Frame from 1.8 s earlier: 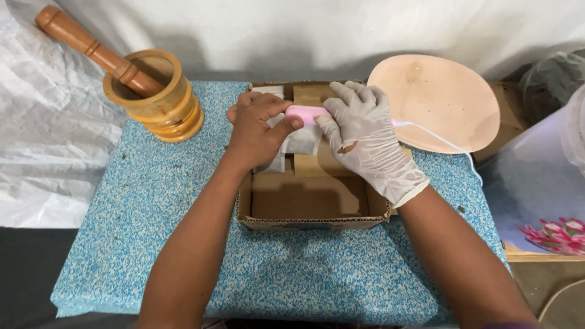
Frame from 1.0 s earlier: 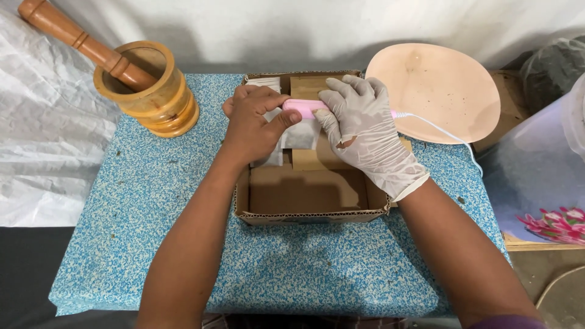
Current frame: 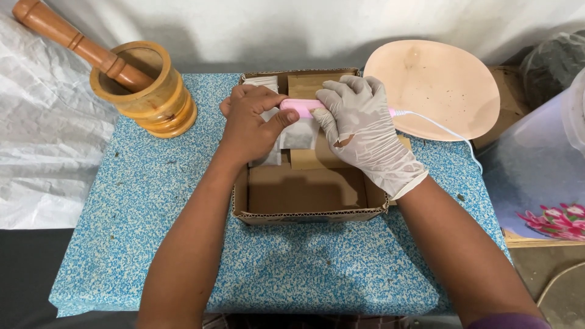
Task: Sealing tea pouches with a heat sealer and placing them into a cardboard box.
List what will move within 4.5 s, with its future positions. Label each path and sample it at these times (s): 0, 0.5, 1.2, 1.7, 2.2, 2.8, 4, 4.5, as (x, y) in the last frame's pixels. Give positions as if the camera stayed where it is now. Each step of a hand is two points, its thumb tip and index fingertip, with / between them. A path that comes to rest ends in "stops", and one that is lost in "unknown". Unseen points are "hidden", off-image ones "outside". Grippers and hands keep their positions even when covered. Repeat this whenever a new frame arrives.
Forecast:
right hand: (312, 112)/(319, 100) (312, 112)/(323, 104) (313, 110)/(325, 105) (312, 110)/(325, 105) (311, 111)/(323, 99) (310, 109)/(321, 87) (307, 114)/(321, 91) (306, 112)/(319, 69)

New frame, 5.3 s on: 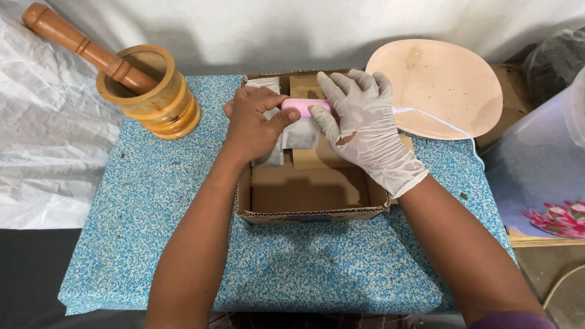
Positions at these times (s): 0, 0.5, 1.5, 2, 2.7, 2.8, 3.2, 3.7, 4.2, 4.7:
pink heat sealer: (315, 104) (315, 104) (315, 105) (316, 108) (320, 111) (320, 111) (319, 113) (318, 112) (318, 113) (323, 115)
white tea pouch: (301, 133) (300, 133) (301, 134) (302, 134) (307, 135) (307, 135) (308, 139) (308, 139) (307, 139) (314, 142)
left hand: (300, 110)/(293, 105) (301, 111)/(295, 105) (302, 111)/(296, 105) (300, 111)/(297, 105) (301, 116)/(299, 117) (301, 116)/(296, 119) (306, 119)/(300, 117) (304, 118)/(300, 119) (304, 118)/(300, 117) (309, 125)/(309, 124)
right hand: (311, 111)/(320, 77) (310, 112)/(321, 90) (313, 108)/(321, 90) (310, 114)/(329, 102) (349, 102)/(352, 108) (355, 104)/(356, 107) (317, 123)/(340, 123) (316, 124)/(338, 121) (318, 122)/(337, 117) (324, 123)/(344, 121)

